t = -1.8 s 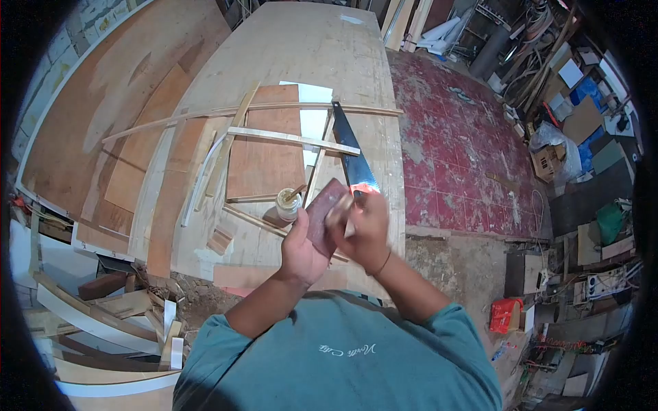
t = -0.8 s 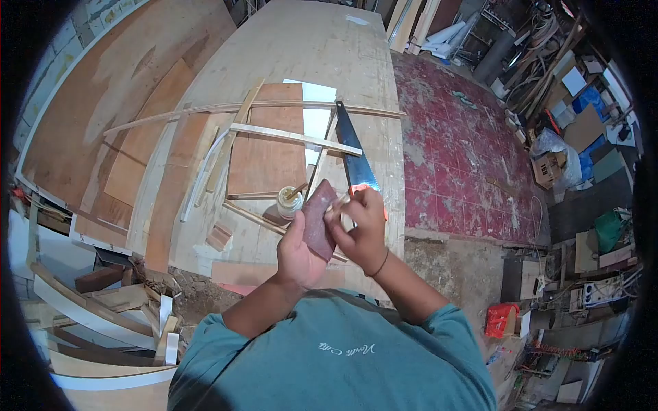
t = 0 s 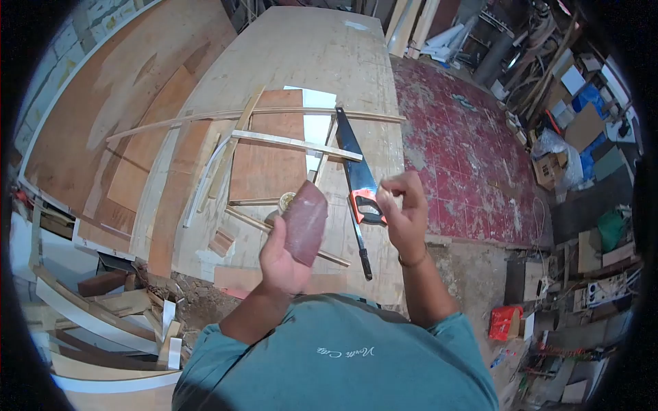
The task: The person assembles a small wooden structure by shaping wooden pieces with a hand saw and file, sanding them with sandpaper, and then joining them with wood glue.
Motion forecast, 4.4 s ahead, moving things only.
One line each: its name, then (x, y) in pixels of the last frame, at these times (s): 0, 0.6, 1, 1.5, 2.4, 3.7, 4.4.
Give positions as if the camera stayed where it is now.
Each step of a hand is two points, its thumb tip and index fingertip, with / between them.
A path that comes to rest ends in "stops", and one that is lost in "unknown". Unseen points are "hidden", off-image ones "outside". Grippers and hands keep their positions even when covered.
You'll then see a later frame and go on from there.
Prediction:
reddish folded sandpaper: (305, 222) (320, 220) (322, 232) (324, 230) stops
small plywood block: (386, 197) (330, 238) (347, 225) (350, 219) (332, 247) (337, 247) (329, 243)
left hand: (277, 215)/(307, 198) (297, 223)/(328, 208) (297, 221)/(330, 209) (297, 216)/(334, 202) (298, 223)/(337, 210) (304, 223)/(341, 219) (299, 225)/(332, 214)
right hand: (378, 197)/(385, 189) (321, 254)/(324, 237) (329, 230)/(337, 227) (339, 219)/(343, 211) (320, 259)/(327, 252) (326, 259)/(333, 256) (319, 255)/(325, 252)

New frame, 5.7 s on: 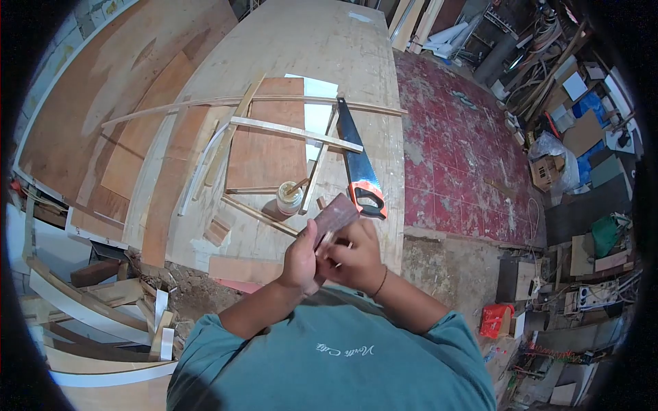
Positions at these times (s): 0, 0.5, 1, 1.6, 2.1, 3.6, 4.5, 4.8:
reddish folded sandpaper: (333, 219) (331, 214) (355, 221) (402, 233) (413, 238) (401, 234) (395, 234) (394, 232)
small plywood block: (331, 242) (336, 234) (355, 246) (402, 251) (431, 236) (418, 228) (418, 231) (400, 238)
left hand: (312, 217)/(344, 213) (309, 216)/(342, 208) (333, 221)/(359, 215) (383, 230)/(404, 221) (398, 225)/(419, 217) (381, 221)/(406, 214) (379, 223)/(399, 214) (379, 226)/(400, 218)
right hand: (324, 256)/(333, 256) (335, 254)/(331, 239) (349, 261)/(358, 249) (397, 261)/(406, 253) (421, 234)/(432, 233) (407, 231)/(418, 225) (409, 234)/(417, 229) (399, 247)/(407, 229)

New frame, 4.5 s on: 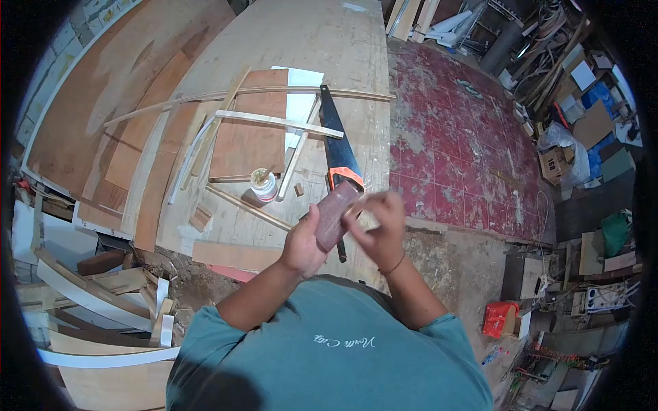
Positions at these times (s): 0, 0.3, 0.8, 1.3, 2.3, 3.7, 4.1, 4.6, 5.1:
reddish folded sandpaper: (334, 215) (332, 212) (328, 213) (317, 210) (321, 220) (326, 212) (323, 217) (326, 220) (321, 215)
small plywood block: (359, 213) (340, 220) (346, 221) (334, 226) (352, 225) (325, 237) (351, 222) (345, 229) (323, 240)
left hand: (311, 202)/(344, 195) (310, 205)/(343, 198) (315, 210)/(335, 202) (303, 213)/(320, 201) (304, 214)/(324, 204) (302, 213)/(330, 206) (303, 212)/(328, 201) (312, 219)/(334, 208) (307, 217)/(326, 209)
right hand: (349, 216)/(357, 209) (340, 230)/(348, 210) (348, 232)/(347, 215) (326, 234)/(332, 218) (343, 234)/(347, 218) (319, 243)/(321, 232) (337, 230)/(345, 217) (342, 238)/(344, 221) (320, 246)/(328, 236)

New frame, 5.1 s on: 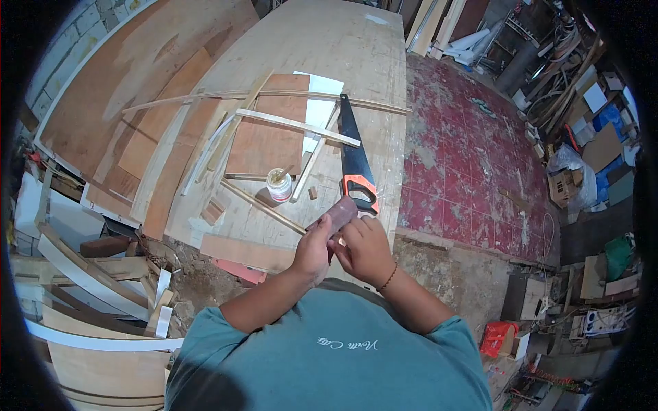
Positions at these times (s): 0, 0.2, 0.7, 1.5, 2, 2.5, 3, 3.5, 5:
reddish folded sandpaper: (337, 216) (338, 214) (343, 213) (337, 221) (340, 227) (332, 206) (320, 212) (317, 201) (317, 201)
small plywood block: (338, 238) (343, 236) (335, 241) (353, 222) (371, 195) (371, 216) (371, 224) (320, 201) (342, 199)
small plywood block: (313, 193) (313, 193) (313, 193) (313, 193) (313, 193) (313, 193) (313, 193) (313, 193) (323, 203)
left hand: (325, 214)/(343, 209) (324, 212)/(344, 206) (321, 213)/(350, 211) (319, 213)/(347, 201) (316, 217)/(344, 214) (345, 206)/(348, 204) (321, 215)/(315, 202) (287, 250)/(283, 242) (324, 203)/(324, 198)
right hand: (335, 244)/(344, 235) (344, 230)/(354, 221) (341, 241)/(344, 229) (336, 236)/(346, 226) (365, 199)/(369, 192) (381, 215)/(367, 216) (376, 223)/(378, 219) (322, 193)/(323, 195) (342, 200)/(346, 201)

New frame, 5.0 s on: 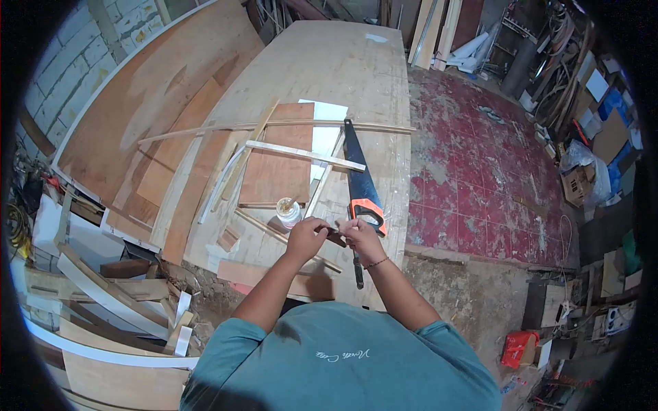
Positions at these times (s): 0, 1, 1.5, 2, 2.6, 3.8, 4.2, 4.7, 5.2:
small plywood block: (342, 226) (261, 234) (213, 228) (225, 224) (226, 228) (261, 239) (238, 251) (225, 240) (206, 216)
small plywood block: (330, 229) (251, 228) (229, 233) (237, 230) (235, 231) hidden hidden hidden (194, 235)
small layered plywood assembly: (228, 238) (228, 238) (228, 238) (228, 238) (228, 238) (229, 239) (234, 240) (236, 241) (203, 228)
left hand: (326, 230)/(326, 225) (228, 226)/(230, 212) (203, 233)/(205, 217) (213, 226)/(221, 211) (220, 230)/(224, 215) (217, 234)/(211, 231) (226, 241)/(220, 225) (223, 235)/(224, 234) (174, 219)/(200, 214)
right hand: (341, 227)/(346, 228) (262, 243)/(254, 214) (214, 242)/(214, 214) (227, 238)/(225, 207) (226, 242)/(229, 216) (258, 248)/(262, 237) (231, 257)/(237, 251) (220, 244)/(225, 240) (199, 227)/(206, 210)

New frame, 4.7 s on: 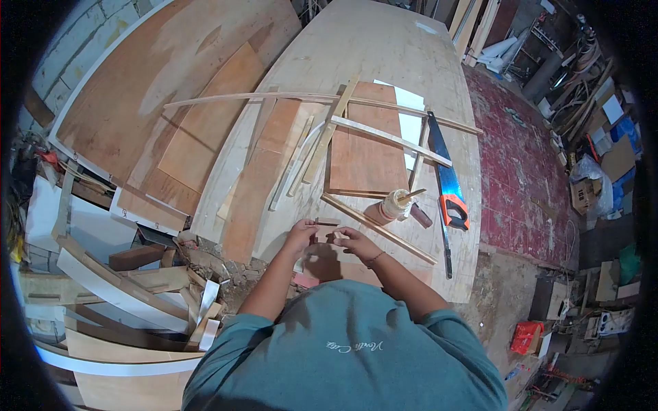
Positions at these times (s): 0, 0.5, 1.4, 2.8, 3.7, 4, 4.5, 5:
small plywood block: (338, 236) (379, 217) (461, 254) (470, 259) (466, 250) (465, 252) (464, 258) (464, 261)
small layered plywood assembly: (325, 233) (336, 226) (439, 248) (454, 253) (453, 257) (453, 258) (451, 261) (453, 264)
left hand: (318, 227)/(315, 226) (317, 219)/(343, 210) (453, 261)/(436, 217) (468, 265)/(458, 224) (458, 266)/(456, 223) unknown
right hand: (335, 241)/(334, 236) (375, 232)/(369, 208) (463, 262)/(463, 239) (472, 267)/(475, 246) (467, 257)/(471, 239) (465, 261)/(469, 238) (466, 263)/(470, 246) (463, 268)/(469, 246)

